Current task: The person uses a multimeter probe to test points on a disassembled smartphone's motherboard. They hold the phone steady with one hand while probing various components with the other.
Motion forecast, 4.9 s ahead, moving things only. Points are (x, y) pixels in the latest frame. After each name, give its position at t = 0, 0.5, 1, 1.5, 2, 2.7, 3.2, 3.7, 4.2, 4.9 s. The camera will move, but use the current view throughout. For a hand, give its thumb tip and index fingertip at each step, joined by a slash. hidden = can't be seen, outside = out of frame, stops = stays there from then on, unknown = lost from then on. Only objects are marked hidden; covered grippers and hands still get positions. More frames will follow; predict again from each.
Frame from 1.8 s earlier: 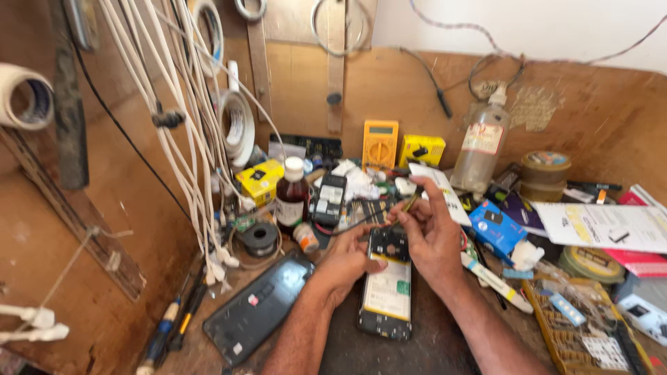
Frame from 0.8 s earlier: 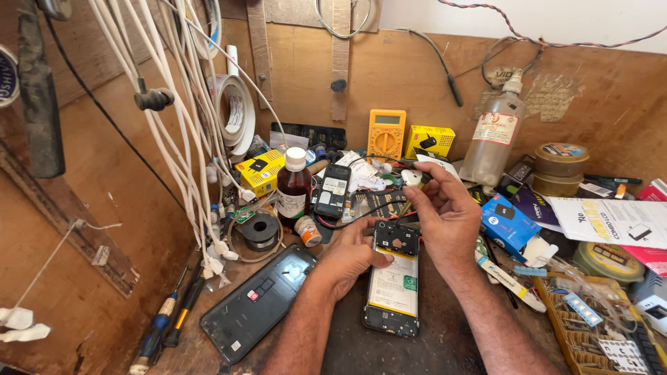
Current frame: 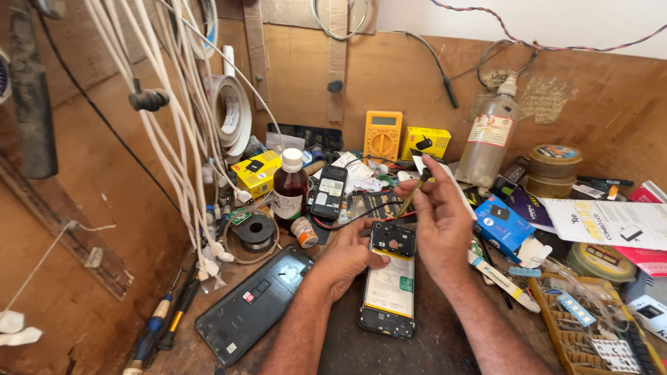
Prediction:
yellow-green precision screwdriver: (412, 193) (415, 193) (417, 198) (410, 199) (411, 202) (407, 203) (410, 200) (413, 201) (422, 198) (424, 202)
right hand: (413, 196)/(425, 162) (406, 203)/(426, 161) (407, 208)/(430, 165) (398, 211)/(419, 171) (404, 211)/(421, 169) (399, 214)/(415, 171) (398, 212)/(417, 171) (402, 211)/(423, 170) (411, 204)/(439, 164) (413, 207)/(439, 172)

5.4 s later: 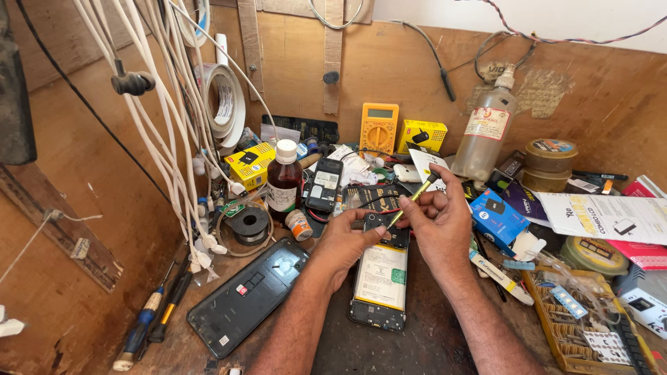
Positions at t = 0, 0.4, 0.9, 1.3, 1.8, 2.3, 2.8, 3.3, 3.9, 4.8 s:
yellow-green precision screwdriver: (415, 197) (418, 194) (410, 193) (397, 194) (395, 195) (397, 192) (400, 194) (403, 191) (402, 193) (401, 197)
left hand: (383, 230)/(378, 216) (383, 232)/(377, 215) (385, 234)/(380, 216) (383, 234)/(380, 217) (382, 234)/(376, 217) (384, 235)/(378, 217) (380, 234)/(376, 216) (377, 235)/(375, 217) (363, 219)/(378, 216) (376, 231)/(376, 218)
right hand: (405, 202)/(430, 167) (411, 196)/(442, 159) (400, 199)/(429, 159) (390, 204)/(404, 162) (382, 208)/(399, 165) (387, 206)/(400, 163) (391, 210)/(409, 164) (396, 196)/(413, 160) (397, 194)/(407, 160) (396, 192)/(407, 162)

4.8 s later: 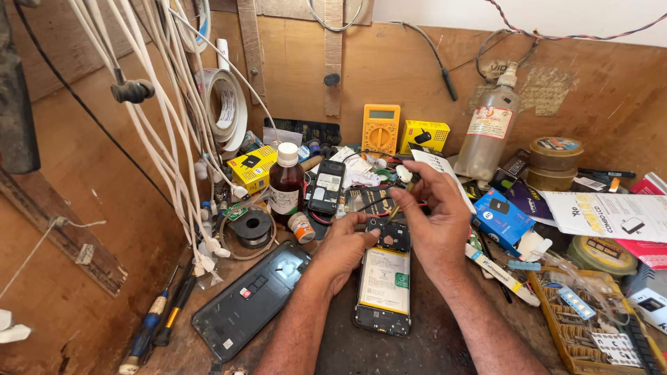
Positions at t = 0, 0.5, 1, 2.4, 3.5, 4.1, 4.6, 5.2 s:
yellow-green precision screwdriver: (402, 198) (417, 192) stops
right hand: (397, 193)/(408, 163) (411, 196)/(435, 152) (414, 200)/(434, 162) (399, 207)/(417, 169) (404, 210)/(422, 167) (408, 193)/(425, 162) (416, 195)/(425, 164) (417, 193)/(427, 161)

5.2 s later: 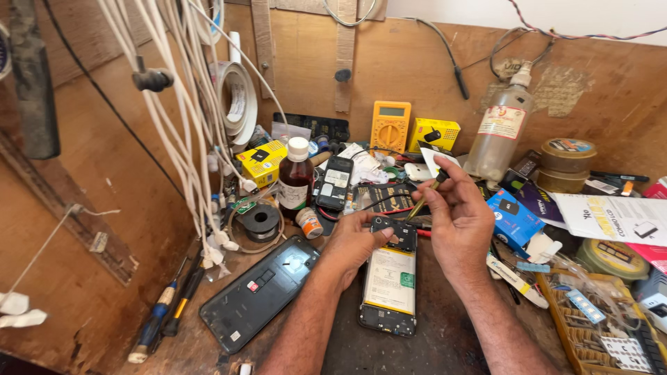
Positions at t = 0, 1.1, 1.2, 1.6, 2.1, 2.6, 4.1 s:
yellow-green precision screwdriver: (426, 195) (436, 191) (440, 190) (436, 192) (426, 195) (429, 191) (432, 180)
left hand: (391, 232)/(391, 221) (390, 231)/(390, 220) (391, 232)/(391, 220) (392, 231)/(392, 220) (391, 232)/(391, 222) (391, 228)/(389, 217) (391, 217)/(389, 207)
right hand: (425, 191)/(436, 160) (432, 195)/(458, 157) (435, 193)/(462, 156) (431, 194)/(455, 158) (413, 201)/(435, 162) (419, 191)/(441, 157) (421, 185)/(446, 153)

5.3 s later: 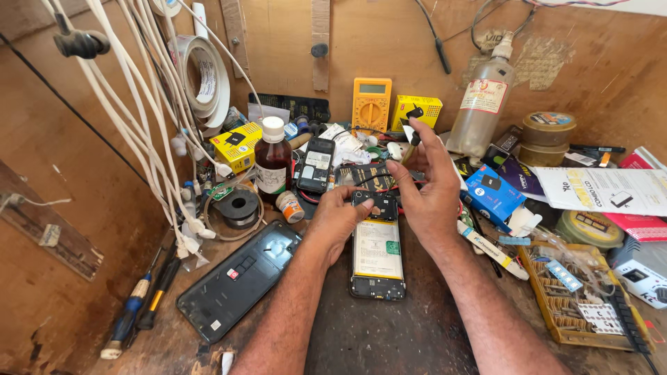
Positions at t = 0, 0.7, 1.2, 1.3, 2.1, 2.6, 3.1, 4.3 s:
yellow-green precision screwdriver: (406, 158) (422, 164) (419, 167) stops
right hand: (393, 167)/(416, 124) (420, 170)/(443, 127) (413, 170)/(432, 133) (412, 170)/(431, 133) (405, 179)/(421, 137) (405, 178)/(420, 140) (398, 180)/(420, 142) (405, 170)/(423, 135)

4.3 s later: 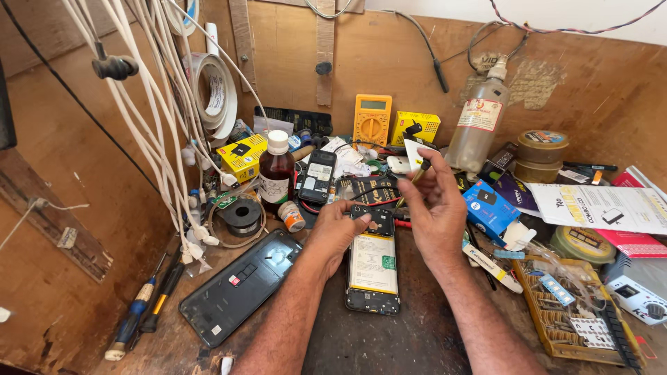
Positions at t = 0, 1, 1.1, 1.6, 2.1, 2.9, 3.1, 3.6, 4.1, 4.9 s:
yellow-green precision screwdriver: (414, 182) (416, 182) (413, 180) (418, 182) (427, 180) (406, 187) (404, 187) (400, 190) (409, 187) (407, 191)
left hand: (370, 218)/(368, 208) (371, 217)/(370, 208) (370, 217)/(369, 209) (369, 217)/(368, 207) (369, 216)/(369, 208) (359, 210)/(369, 206) (357, 208)/(367, 206) (374, 221)/(370, 207) stops
right hand: (404, 184)/(422, 151) (415, 184)/(429, 149) (401, 186)/(421, 152) (412, 183)/(431, 146) (421, 183)/(452, 144) (403, 185)/(428, 152) (403, 186)/(427, 154) (398, 187)/(420, 155) (410, 182)/(435, 156) (407, 187)/(427, 161)

